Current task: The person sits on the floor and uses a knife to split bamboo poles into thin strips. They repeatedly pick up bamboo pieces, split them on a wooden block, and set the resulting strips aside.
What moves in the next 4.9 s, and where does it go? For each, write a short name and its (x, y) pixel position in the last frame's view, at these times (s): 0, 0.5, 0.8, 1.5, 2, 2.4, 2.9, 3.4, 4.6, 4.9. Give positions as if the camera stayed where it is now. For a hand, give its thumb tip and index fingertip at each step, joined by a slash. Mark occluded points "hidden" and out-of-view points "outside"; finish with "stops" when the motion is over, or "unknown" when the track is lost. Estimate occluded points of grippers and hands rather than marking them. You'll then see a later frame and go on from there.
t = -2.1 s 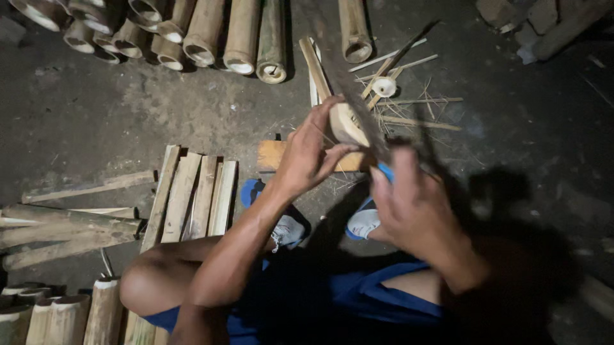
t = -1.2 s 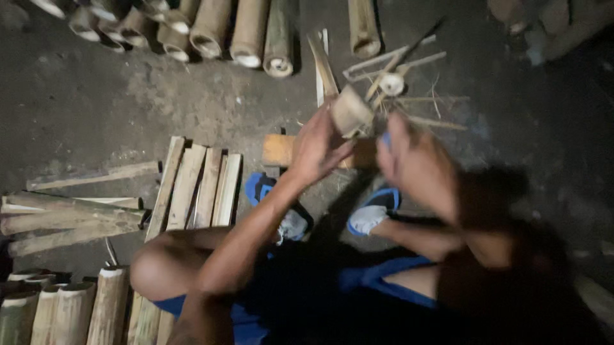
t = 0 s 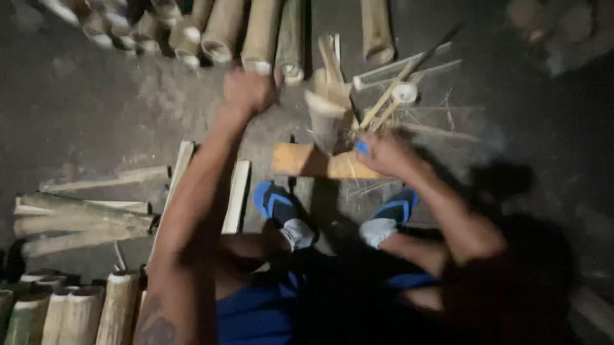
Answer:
machete with blue handle: (321, 123) (330, 151) (332, 165) (326, 175) (315, 172) (328, 161) (331, 178) (335, 178) (340, 176) (342, 197)
split bamboo piece with dark stain: (328, 117) (367, 110) (369, 115) (306, 134) (259, 135) (285, 130) (308, 124) (323, 112) (307, 101) (277, 126)
left hand: (285, 80)/(268, 92) (297, 112)/(288, 108) (286, 105)/(278, 109) (298, 116)/(288, 86) (206, 108)/(215, 92) (261, 101)/(248, 75) (305, 90)/(282, 65) (317, 78)/(291, 54) (309, 77)/(285, 49) (247, 96)/(228, 79)
right hand: (360, 168)/(362, 151) (362, 172)/(357, 150) (362, 192)/(360, 174) (338, 208)/(346, 204) (312, 218)/(318, 219) (333, 190)/(341, 174) (333, 199)/(339, 182) (335, 199)/(340, 184) (347, 205)/(351, 197) (349, 226)/(354, 212)

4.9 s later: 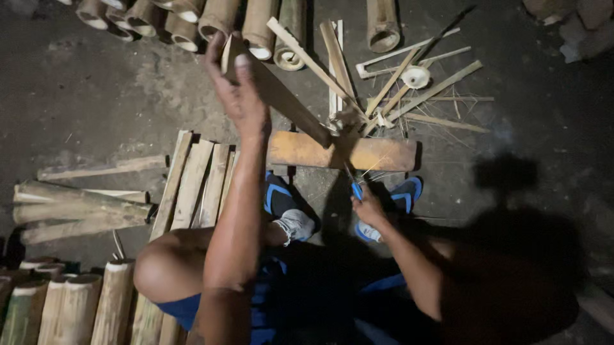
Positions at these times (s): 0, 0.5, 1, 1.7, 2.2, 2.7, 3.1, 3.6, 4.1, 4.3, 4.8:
machete with blue handle: (346, 167) (317, 139) (315, 129) (332, 145) (326, 152) (305, 104) (307, 104) (311, 110) (310, 113) (310, 115) (323, 135)
split bamboo piece with dark stain: (276, 94) (293, 131) (295, 129) (292, 119) (279, 120) (289, 105) (295, 104) (287, 106) (291, 108) (289, 110) (283, 111)
left hand: (242, 59)/(220, 39) (288, 111)/(278, 103) (280, 101)/(276, 97) (261, 81)/(257, 73) (236, 86)/(232, 79) (286, 88)/(273, 67) (294, 88)/(278, 76) (280, 84)/(261, 79) (280, 75)/(266, 74) (277, 77)/(263, 78) (260, 72)/(246, 72)
right hand: (353, 196)/(358, 182) (335, 189)/(342, 176) (336, 187)/(341, 173) (339, 178)/(350, 164) (329, 179)/(337, 167) (334, 182)/(341, 173) (336, 180)/(349, 163) (337, 179)/(345, 168) (328, 173)/(335, 165) (319, 162)/(329, 149) (337, 175)/(344, 164)

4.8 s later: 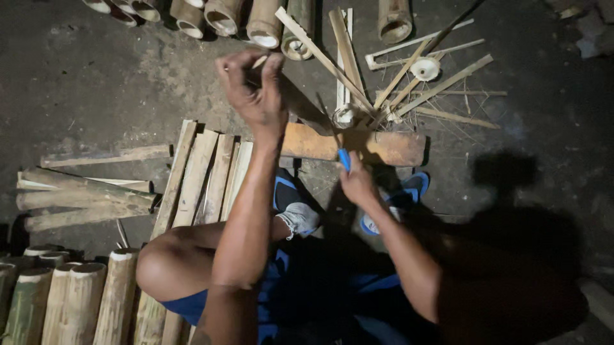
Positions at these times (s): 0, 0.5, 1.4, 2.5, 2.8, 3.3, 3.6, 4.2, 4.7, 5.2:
machete with blue handle: (332, 127) (348, 147) (355, 169) (316, 129) (335, 148) (307, 111) (348, 154) (321, 136) (321, 120) (332, 139)
split bamboo piece with dark stain: (297, 99) (288, 83) (307, 60) (290, 109) (279, 114) (292, 112) (294, 112) (286, 109) (294, 95) (292, 98)
left hand: (277, 57)/(262, 57) (275, 72)/(243, 62) (308, 84)/(289, 62) (259, 72)/(258, 57) (235, 69)/(238, 63) (263, 80)/(271, 72) (262, 73)/(260, 65) (249, 67)/(238, 49) (289, 68)/(248, 37) (287, 59)/(248, 37)
right hand: (345, 169)/(352, 157) (350, 175)/(358, 165) (354, 186)/(357, 186) (330, 176)/(341, 157) (344, 177)/(354, 160) (336, 187)/(347, 168) (350, 179)/(358, 168) (332, 179)/(340, 169) (337, 173)/(346, 160) (345, 175)/(351, 165)

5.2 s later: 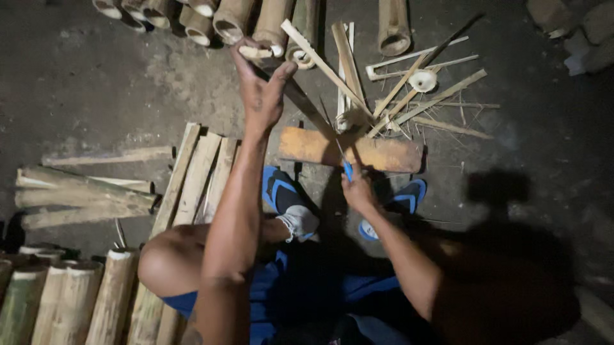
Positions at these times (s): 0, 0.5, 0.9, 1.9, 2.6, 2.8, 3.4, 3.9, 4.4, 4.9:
machete with blue handle: (336, 139) (321, 119) (343, 139) (261, 145) (219, 165) (209, 169) (254, 92) (384, 86) (394, 98) (392, 103)
split bamboo piece with dark stain: (297, 98) (294, 90) (274, 89) (145, 127) (93, 166) stops
pale split bamboo piece: (200, 178) (200, 178) (200, 178) (200, 178) (200, 178) (81, 219) (113, 93) (356, 122) (381, 147) (383, 146)
left hand: (293, 60)/(256, 37) (281, 50)/(237, 44) (242, 58)/(193, 60) (195, 142)/(181, 145) (174, 178)/(173, 184) (200, 187)/(187, 182) (226, 123)/(194, 98) (354, 134)/(347, 85) (375, 158)/(380, 115) (380, 157)/(378, 114)
right hand: (348, 175)/(354, 166) (331, 165)/(339, 155) (346, 171)/(354, 166) (292, 183)/(300, 179) (255, 196)/(262, 193) (251, 200)/(255, 194) (290, 171)/(293, 170) (395, 180)/(405, 143) (403, 195)/(402, 176) (406, 196)/(418, 166)

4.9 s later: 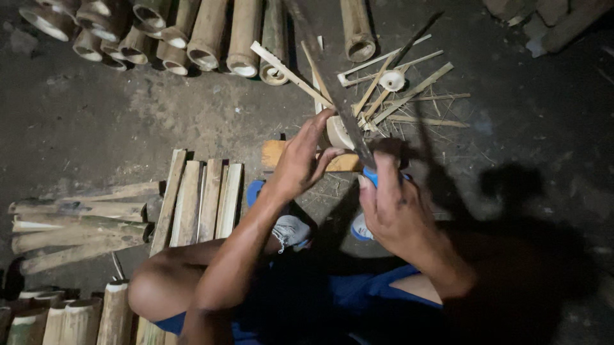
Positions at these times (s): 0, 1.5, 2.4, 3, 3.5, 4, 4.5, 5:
machete with blue handle: (336, 96) (322, 79) (341, 93) (335, 111) (329, 124) (324, 155) (331, 158) (314, 139)
pale split bamboo piece: (339, 137) (342, 129) (338, 120) (350, 114) (361, 113) (366, 127) (341, 112) (252, 109)
left hand: (340, 149)/(329, 109) (339, 140)/(322, 93) outside/(266, 2) (326, 66)/(290, 78) (322, 93)/(298, 92) (312, 113)/(295, 114) (285, 83)/(302, 73) (199, 75)/(202, 63)
right hand: (360, 175)/(367, 148) (364, 158)/(376, 143) (383, 131)/(391, 120) (370, 159)/(371, 134) (361, 164)/(365, 140) (356, 174)/(358, 155) (342, 183)/(345, 170) (323, 188)/(328, 182)

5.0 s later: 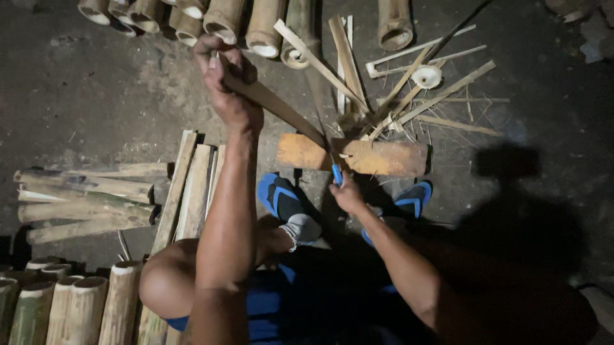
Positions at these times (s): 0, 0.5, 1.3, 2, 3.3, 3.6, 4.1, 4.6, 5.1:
machete with blue handle: (325, 134) (348, 119) (339, 115) (342, 113) (323, 139) (335, 155) (306, 134) (349, 161) (313, 126)
pale split bamboo piece: (272, 103) (321, 87) (296, 98) (311, 94) (292, 121) (286, 124) (285, 122) (284, 127) (298, 115)
left hand: (218, 63)/(221, 50) (325, 44)/(296, 14) (261, 40)/(228, 17) (299, 47)/(270, 15) (272, 92)/(268, 91) (252, 93)/(252, 93) (250, 90)/(248, 86) (223, 95)/(224, 81) (275, 95)/(269, 86)
right hand: (331, 185)/(337, 180) (344, 161)/(352, 153) (349, 160)/(352, 142) (343, 172)/(350, 155) (338, 175)/(339, 171) (351, 183)/(356, 180) (329, 175)/(332, 167) (355, 184)/(356, 188) (335, 175)/(335, 180)

